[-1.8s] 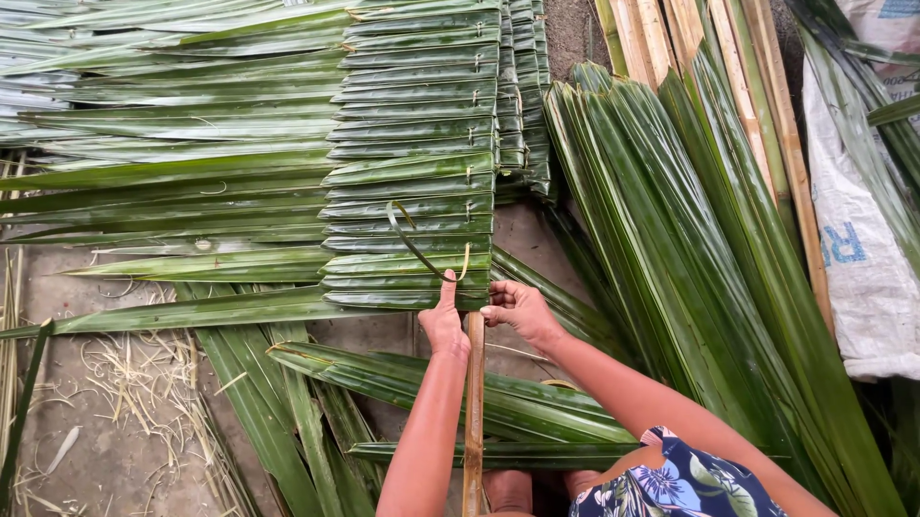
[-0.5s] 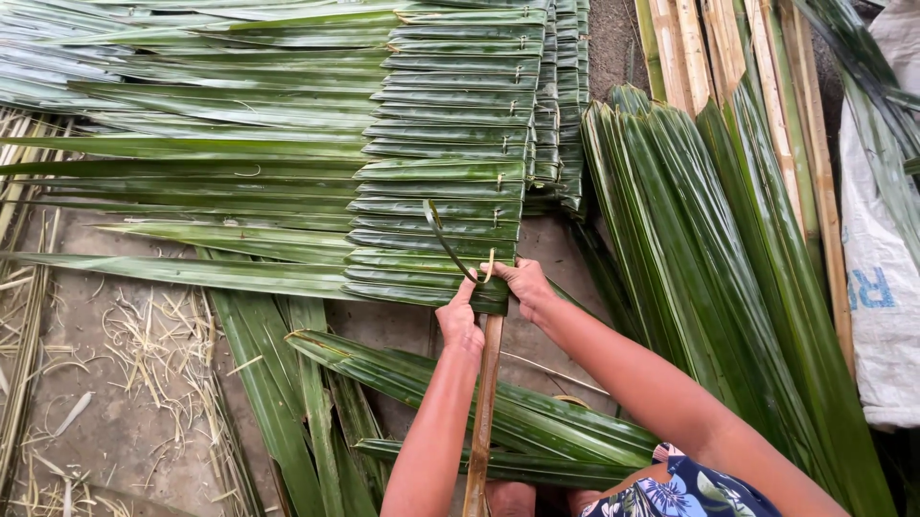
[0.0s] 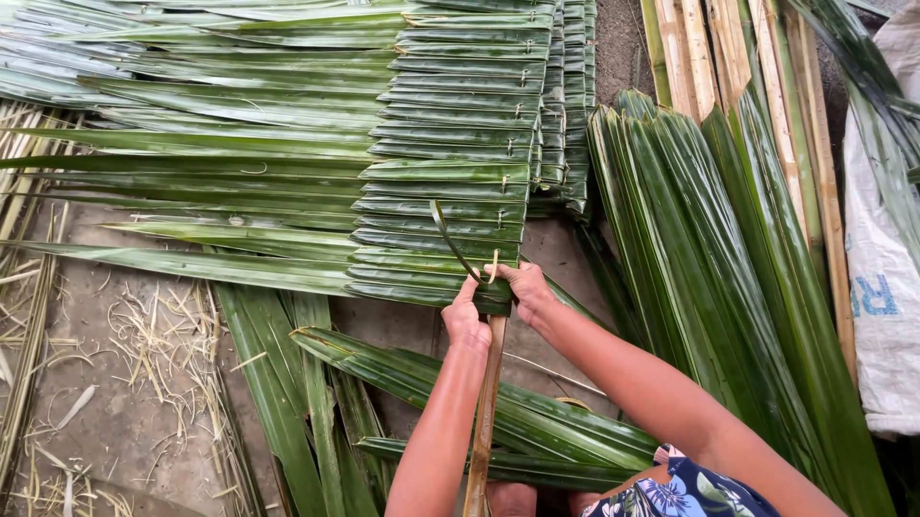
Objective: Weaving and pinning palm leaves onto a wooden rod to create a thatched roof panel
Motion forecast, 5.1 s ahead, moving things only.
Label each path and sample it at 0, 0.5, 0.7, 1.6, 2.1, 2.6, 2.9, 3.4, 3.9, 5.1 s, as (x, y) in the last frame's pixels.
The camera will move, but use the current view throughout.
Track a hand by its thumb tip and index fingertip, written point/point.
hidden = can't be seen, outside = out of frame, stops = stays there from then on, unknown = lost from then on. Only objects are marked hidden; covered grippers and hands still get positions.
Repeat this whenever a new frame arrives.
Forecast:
palm leaf thatch panel on wooden rod: (444, 178) (440, 179) (442, 178) (437, 181) (424, 178) (438, 180) (438, 182) (434, 183) (434, 180) (449, 173)
thin green stitching strip: (456, 254) (456, 254) (456, 254) (452, 265) (513, 241) (518, 320) (527, 333) (516, 345) (489, 356) (477, 297)
right hand: (491, 271)/(496, 266) (494, 268)/(501, 269) (494, 270)/(498, 268) (436, 233)/(444, 227) (464, 187)/(471, 191) (493, 269)/(495, 271) (495, 271)/(496, 276) (494, 272)/(495, 280) (495, 272)/(493, 280) (486, 286)/(490, 280)

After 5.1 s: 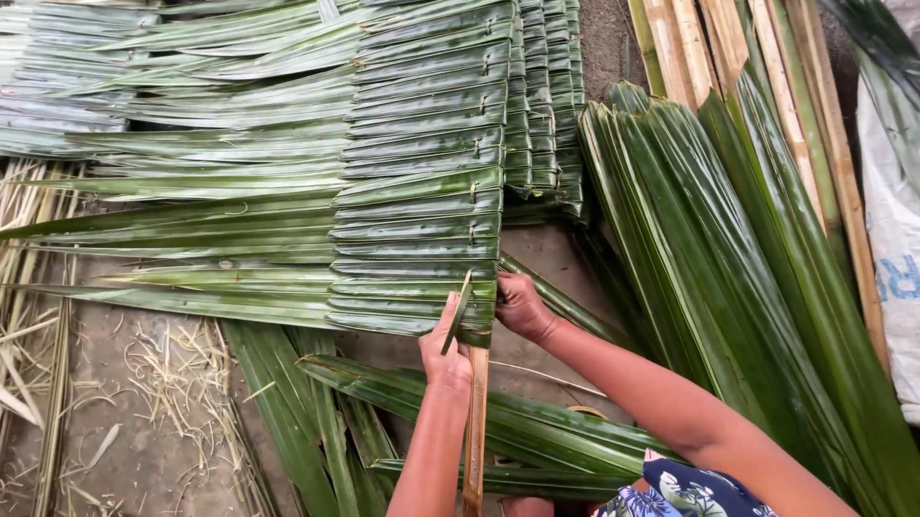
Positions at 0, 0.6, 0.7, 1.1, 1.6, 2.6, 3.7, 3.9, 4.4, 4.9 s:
palm leaf thatch panel on wooden rod: (417, 194) (414, 195) (416, 193) (418, 194) (419, 196) (423, 207) (425, 214) (422, 213) (427, 211) (419, 213)
thin green stitching strip: (456, 319) (458, 318) (460, 317) (465, 316) (466, 315) (470, 325) (459, 298) (429, 329) (441, 325) (426, 335)
left hand: (454, 292)/(457, 302) (463, 290)/(461, 299) (463, 286)/(462, 300) (464, 294)/(458, 301) (461, 298)/(456, 303) (473, 295)/(473, 307) (448, 298)/(446, 313) (447, 300)/(444, 313) (449, 306)/(445, 315) (430, 311)/(463, 320)
right hand: (469, 302)/(473, 296) (486, 290)/(490, 298) (483, 291)/(488, 299) (481, 291)/(489, 299) (482, 297)/(493, 303) (477, 357)/(472, 358) (459, 250)/(443, 242) (429, 285)/(423, 283) (416, 304)/(420, 301) (446, 357)/(445, 356)

